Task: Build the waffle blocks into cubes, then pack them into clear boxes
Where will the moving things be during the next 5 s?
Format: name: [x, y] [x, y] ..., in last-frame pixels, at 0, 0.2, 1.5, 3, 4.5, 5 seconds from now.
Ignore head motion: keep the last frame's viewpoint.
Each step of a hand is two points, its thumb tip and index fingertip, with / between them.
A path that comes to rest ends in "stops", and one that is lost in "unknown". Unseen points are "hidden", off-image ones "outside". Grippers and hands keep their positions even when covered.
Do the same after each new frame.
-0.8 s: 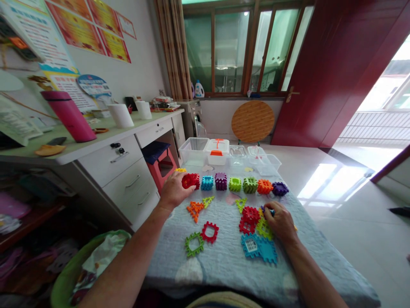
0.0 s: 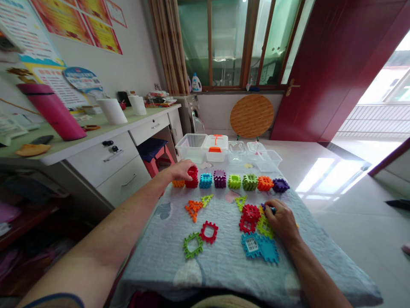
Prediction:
red square waffle frame: [209, 232] [209, 232] [210, 232] [219, 215] hidden hidden
red window waffle square: [250, 213] [250, 213] [250, 213] [250, 213] [245, 210] [240, 214]
left hand: [190, 179]/[196, 171] [190, 178]/[195, 171] [215, 242]/[223, 222] [219, 228]/[224, 221] [230, 223]/[235, 219] [237, 228]/[240, 207]
right hand: [266, 206]/[264, 208] [266, 206]/[264, 208] [267, 206]/[264, 208] [249, 222]/[246, 212] [245, 216]/[243, 202] [251, 217]/[247, 207]

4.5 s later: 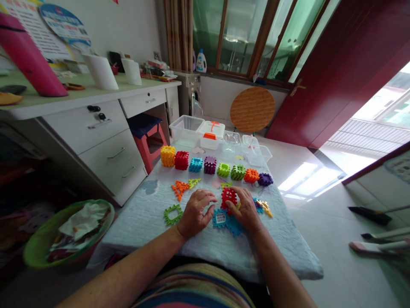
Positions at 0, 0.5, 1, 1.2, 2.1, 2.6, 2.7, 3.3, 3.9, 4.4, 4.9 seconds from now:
red square waffle frame: hidden hidden hidden [203, 200] [204, 200] [182, 152] [181, 152] [183, 153] hidden hidden hidden
red window waffle square: [229, 196] [223, 199] [217, 191] [215, 187] [205, 196] [182, 149] [182, 148] [183, 150] stops
blue window waffle square: [220, 218] [220, 218] [220, 218] [220, 218] [220, 218] [220, 218] [220, 218] [220, 218] [220, 218] [231, 208] [209, 202]
left hand: [213, 205]/[218, 203] [218, 211]/[224, 193] unknown
right hand: [227, 201]/[228, 189] [233, 203]/[231, 194] [231, 206]/[230, 196] [232, 203]/[233, 194] [232, 202]/[233, 194] [232, 201]/[233, 193] [232, 201]/[233, 194] [232, 201]/[233, 193] [235, 196]/[230, 198] [238, 196]/[237, 191] [227, 201]/[228, 190]

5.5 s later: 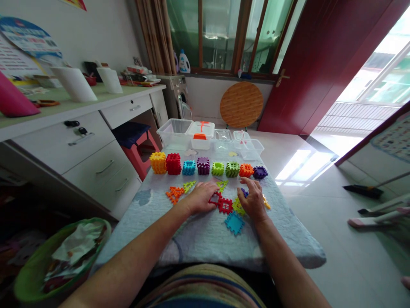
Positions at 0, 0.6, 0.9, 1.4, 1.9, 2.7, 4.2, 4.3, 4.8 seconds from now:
red open waffle square: [215, 198] [225, 204] [226, 204] [228, 204] [184, 164] [173, 152] stops
red waffle square: [225, 205] [225, 205] [230, 207] [230, 207] [182, 167] [171, 154] hidden hidden hidden
solid blue waffle square: [234, 223] [234, 223] [234, 223] [234, 223] [234, 223] [234, 223] [233, 213] [226, 208] [218, 210]
left hand: [215, 207]/[220, 192] [228, 213]/[229, 201] [228, 212]/[232, 199] [230, 212]/[231, 202] [187, 174]/[192, 159] [170, 161]/[177, 152] [229, 217]/[234, 212] [224, 213]/[230, 204] [199, 211]/[201, 193]

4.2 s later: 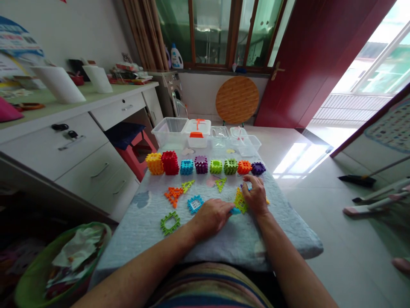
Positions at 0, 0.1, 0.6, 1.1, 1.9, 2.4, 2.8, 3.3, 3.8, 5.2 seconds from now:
blue window waffle square: [195, 204] [195, 204] [197, 204] [198, 202] [195, 206] [218, 207] [217, 207] [217, 207] [190, 160] [187, 161]
solid blue waffle square: [233, 210] [226, 206] [218, 208] [218, 208] [218, 208] [218, 208] [218, 208] [219, 210] [192, 162] hidden
green square waffle frame: [170, 223] [170, 223] [170, 223] [170, 223] [170, 223] [170, 223] [170, 223] [170, 223] [170, 223] [178, 211]
left hand: [230, 215]/[234, 210] [224, 211]/[229, 202] [199, 211]/[201, 192] [200, 204]/[204, 202] [196, 213]/[200, 198] [219, 216]/[222, 199] [183, 187]/[183, 179] [165, 185]/[168, 182] [161, 186]/[165, 182] [161, 185]/[165, 182]
right hand: [245, 184]/[243, 179] [245, 184]/[243, 179] [245, 184]/[242, 180] [245, 185]/[242, 180] [244, 186]/[241, 181] [245, 187]/[241, 182] [218, 216]/[214, 195] [219, 217]/[217, 205] [191, 167]/[190, 156] [185, 210]/[178, 208]

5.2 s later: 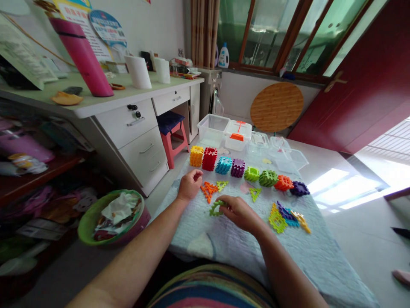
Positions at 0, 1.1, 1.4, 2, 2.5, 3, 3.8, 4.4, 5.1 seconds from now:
green square waffle frame: [217, 208] [270, 173] stops
lime waffle square: [277, 222] [277, 222] [277, 222] [277, 222] [267, 223] [258, 214] [255, 170] stops
right hand: [222, 209]/[215, 206] [278, 181]/[270, 168] [276, 181]/[268, 167] [288, 229]/[275, 210] [272, 219]/[264, 214] [256, 222]/[257, 208] [258, 176]/[255, 166] [255, 175]/[253, 165] [253, 201]/[247, 194]

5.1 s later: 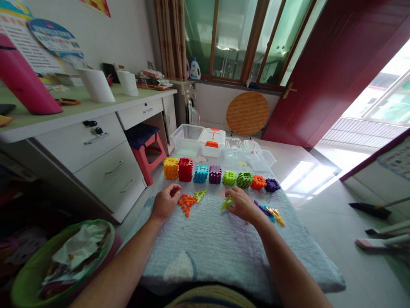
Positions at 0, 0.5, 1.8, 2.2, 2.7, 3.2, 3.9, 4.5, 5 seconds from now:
lime waffle triangle: [227, 203] [218, 208] [217, 204] [217, 206] [217, 207] [218, 216] [221, 221] [216, 196] [216, 199]
lime waffle triangle: [201, 195] [201, 195] [215, 198] stops
left hand: [180, 192]/[181, 190] [183, 193]/[184, 190] [194, 210]/[194, 199] [194, 208]/[194, 198] [192, 205]/[193, 197] stops
right hand: [231, 205]/[226, 199] [222, 215]/[220, 211] [213, 209]/[215, 195] [219, 214]/[218, 201] [224, 215]/[217, 208] [220, 224]/[218, 209] [227, 221]/[220, 217] [224, 198]/[221, 195] [224, 200]/[221, 199]

